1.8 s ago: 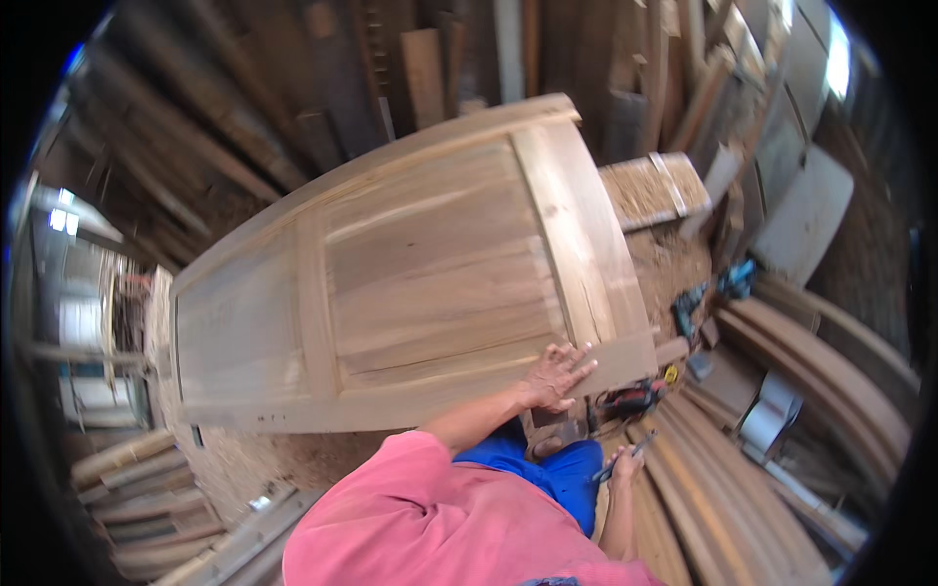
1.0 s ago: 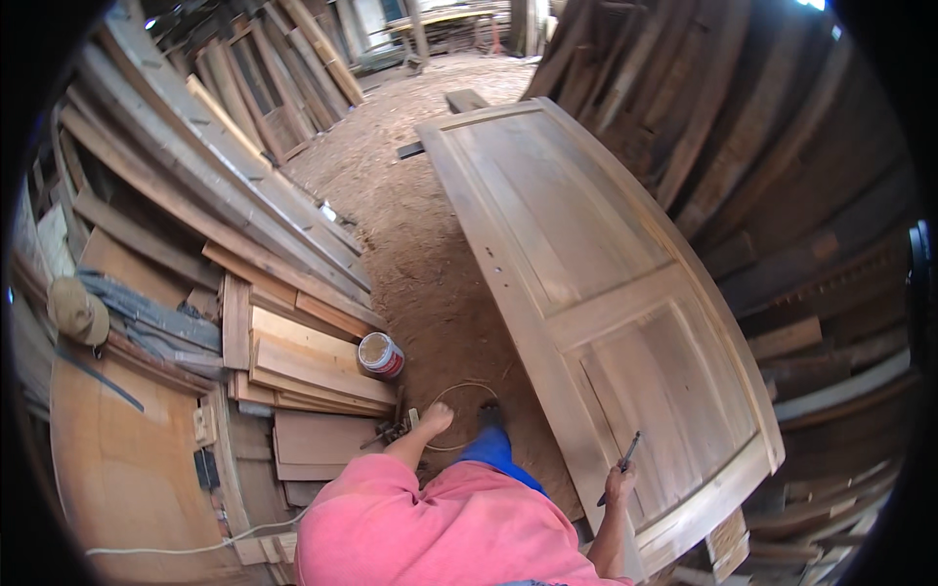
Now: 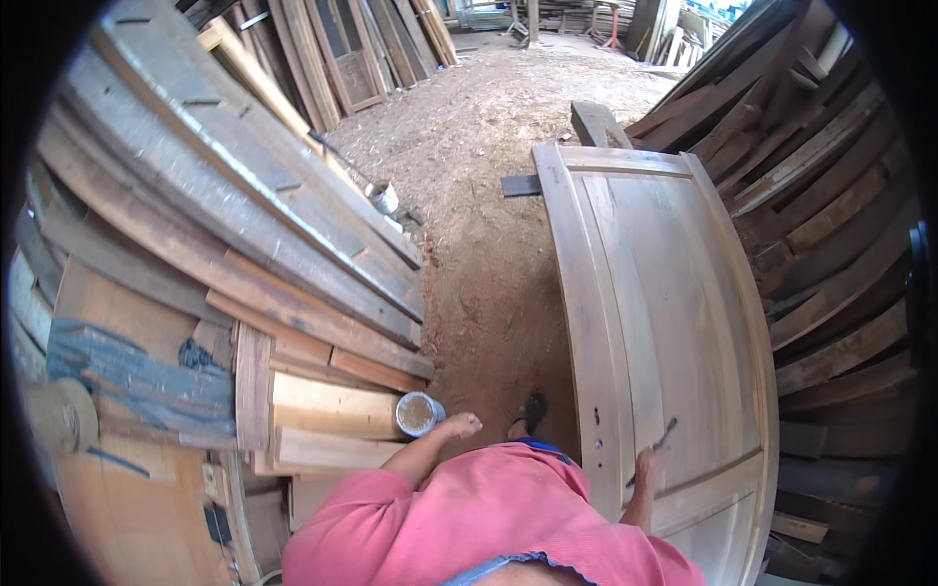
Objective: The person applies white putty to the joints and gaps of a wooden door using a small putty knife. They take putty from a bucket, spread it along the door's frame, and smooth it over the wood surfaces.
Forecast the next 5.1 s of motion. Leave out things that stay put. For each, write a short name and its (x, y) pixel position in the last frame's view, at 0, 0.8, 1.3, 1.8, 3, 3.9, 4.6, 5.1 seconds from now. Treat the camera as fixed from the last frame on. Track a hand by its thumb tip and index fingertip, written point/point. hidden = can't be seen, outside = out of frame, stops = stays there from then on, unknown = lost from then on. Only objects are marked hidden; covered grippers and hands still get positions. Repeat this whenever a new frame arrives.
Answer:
dark slender metal hand tools: (655, 450) (506, 170) (589, 96) (572, 90) (554, 50) hidden hidden hidden
left hand: (483, 424)/(476, 431) (409, 297)/(411, 302) (409, 177)/(410, 182) (418, 181)/(417, 187) (449, 97)/(448, 102) (460, 59)/(459, 63) (475, 23)/(475, 26) (500, 29)/(500, 33)
right hand: (651, 448)/(657, 444) (516, 203)/(515, 204) (602, 126)/(607, 121) (601, 146)/(611, 148) (505, 59)/(506, 63) (527, 48)/(528, 49) (529, 38)/(530, 39) (543, 30)/(543, 31)

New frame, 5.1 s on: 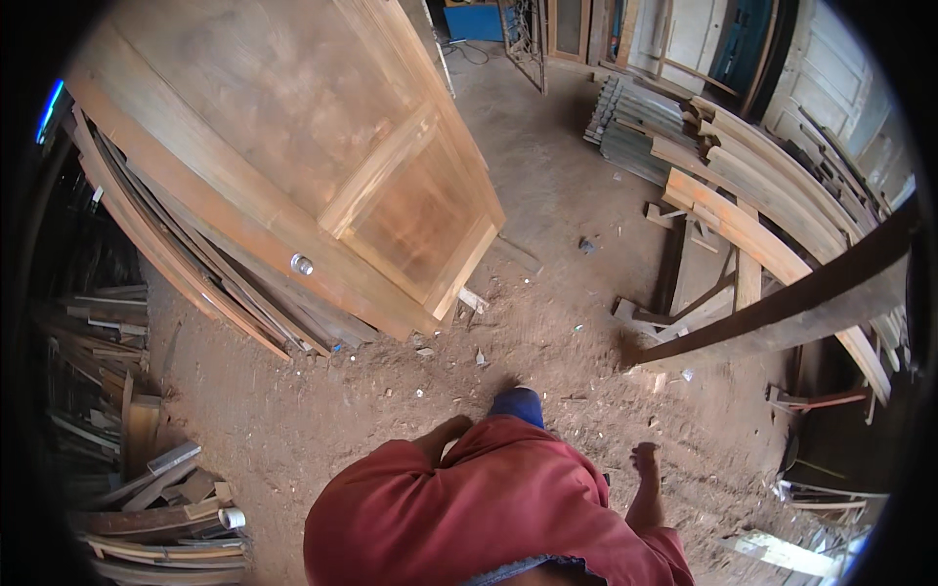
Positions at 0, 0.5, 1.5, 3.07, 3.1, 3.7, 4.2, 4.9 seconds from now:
left hand: (486, 429)/(483, 430) (519, 351)/(519, 354) (522, 369)/(522, 376) (296, 203)/(261, 235) (297, 202)/(262, 236) (301, 215)/(266, 233) (509, 309)/(506, 319) (519, 338)/(523, 346)
right hand: (643, 447)/(639, 449) (620, 358)/(618, 361) (615, 297)/(616, 298) (426, 77)/(438, 53) (427, 77)/(439, 53) (486, 163)/(489, 159) (543, 242)/(550, 246) (569, 267)/(562, 265)

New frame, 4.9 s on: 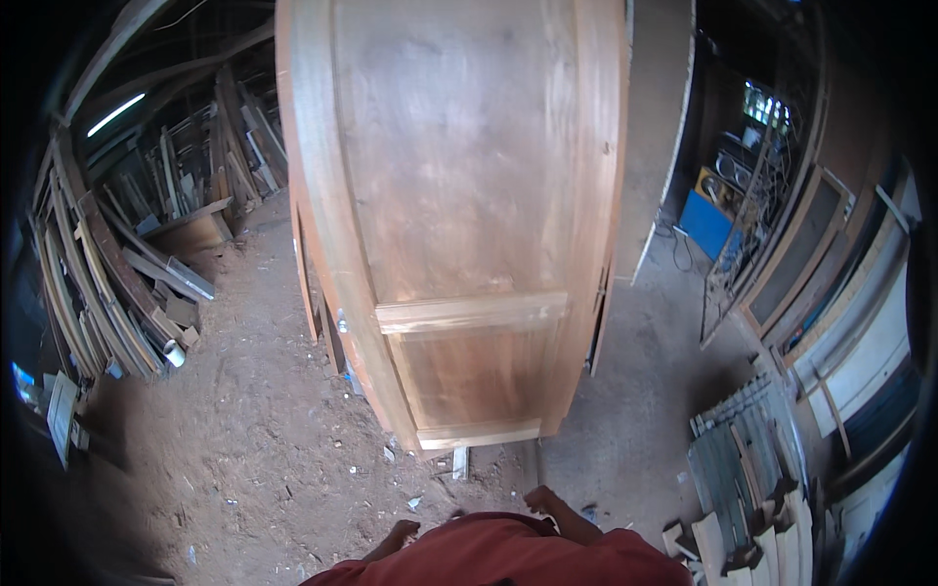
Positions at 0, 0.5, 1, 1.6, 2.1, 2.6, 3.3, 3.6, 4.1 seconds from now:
left hand: (420, 523)/(417, 529) (454, 526)/(453, 529) (457, 538)/(454, 539) (451, 549)/(448, 550) (456, 544)/(456, 550) stops
right hand: (530, 513)/(527, 506) (579, 538)/(582, 543) (565, 514)/(564, 515) (562, 513)/(563, 515) (572, 528)/(575, 523) (576, 527)/(578, 524) (572, 526)/(575, 518) (571, 519)/(573, 519) (571, 513)/(571, 515)

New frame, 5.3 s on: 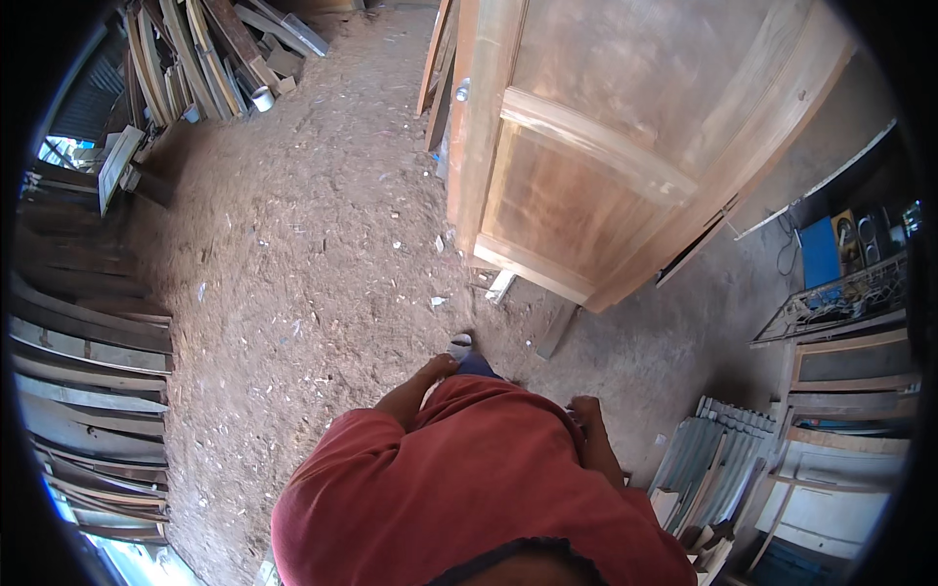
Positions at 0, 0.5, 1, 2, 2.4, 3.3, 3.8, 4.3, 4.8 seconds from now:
left hand: (457, 364)/(451, 368) (456, 364)/(452, 371) (452, 364)/(448, 363) (457, 363)/(456, 361) (448, 367)/(446, 366) (393, 342)/(392, 345) (356, 319)/(356, 323) (329, 273)/(326, 280) (361, 212)/(359, 216)
right hand: (564, 411)/(567, 408) (559, 415)/(564, 412) (556, 417)/(562, 411) (562, 406)/(562, 407) (551, 414)/(557, 407) (534, 381)/(537, 376) (497, 316)/(504, 315) (559, 60)/(605, 81) (544, 69)/(584, 79)

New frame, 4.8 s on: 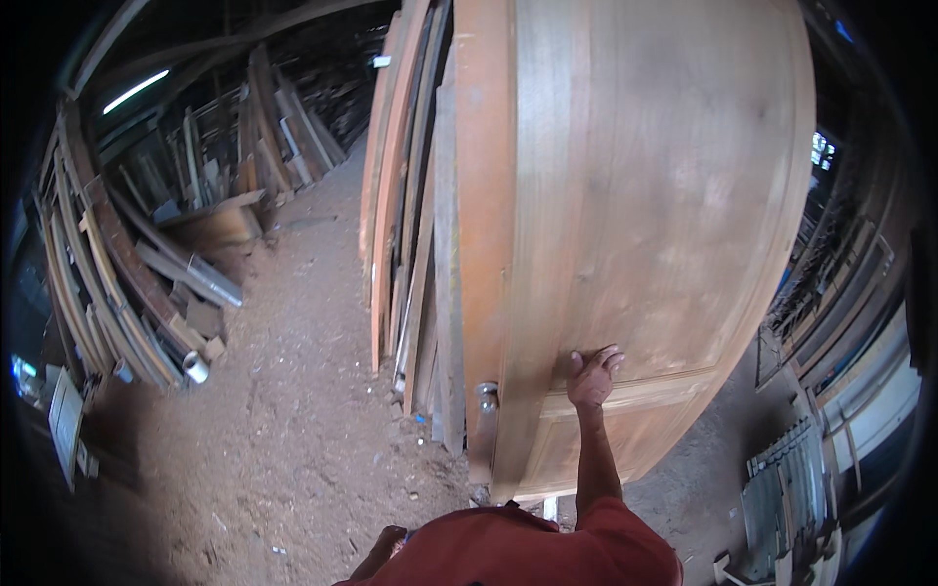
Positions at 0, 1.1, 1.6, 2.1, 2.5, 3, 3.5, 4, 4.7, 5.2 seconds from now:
left hand: (407, 531)/(406, 534) (374, 514)/(372, 514) (348, 525)/(347, 526) (337, 531)/(338, 537) (299, 525)/(306, 532) (276, 500)/(279, 503) (186, 471)/(185, 476) (178, 449)/(177, 450) (100, 438)/(104, 441) (86, 433)/(91, 439)
right hand: (573, 354)/(614, 347) (527, 360)/(579, 351) (538, 359)/(582, 352) (429, 461)/(436, 463) (353, 390)/(357, 393) (213, 401)/(218, 404) (247, 381)/(249, 384) (180, 356)/(182, 356) (155, 368)/(156, 370) (130, 356)/(133, 356)

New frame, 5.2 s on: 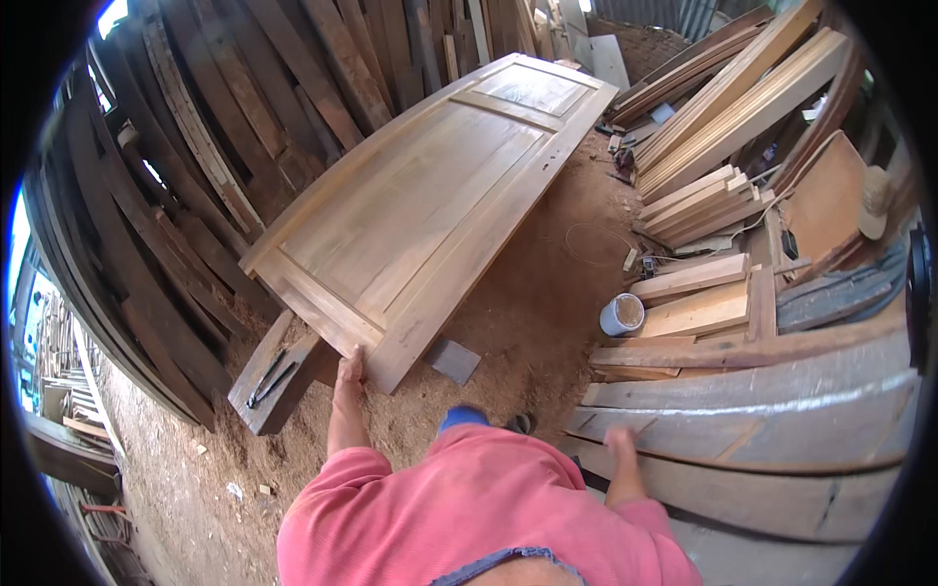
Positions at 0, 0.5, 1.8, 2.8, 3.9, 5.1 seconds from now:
left hand: (351, 349)/(352, 352) (335, 323)/(314, 343) (550, 154)/(533, 139) (571, 126)/(560, 113) (582, 111)/(574, 96) (575, 105)/(573, 92)
right hand: (599, 431)/(598, 436) (591, 303)/(590, 308) (614, 181)/(611, 185) (634, 184)/(633, 184) (611, 204)/(611, 210) (623, 206)/(625, 215)

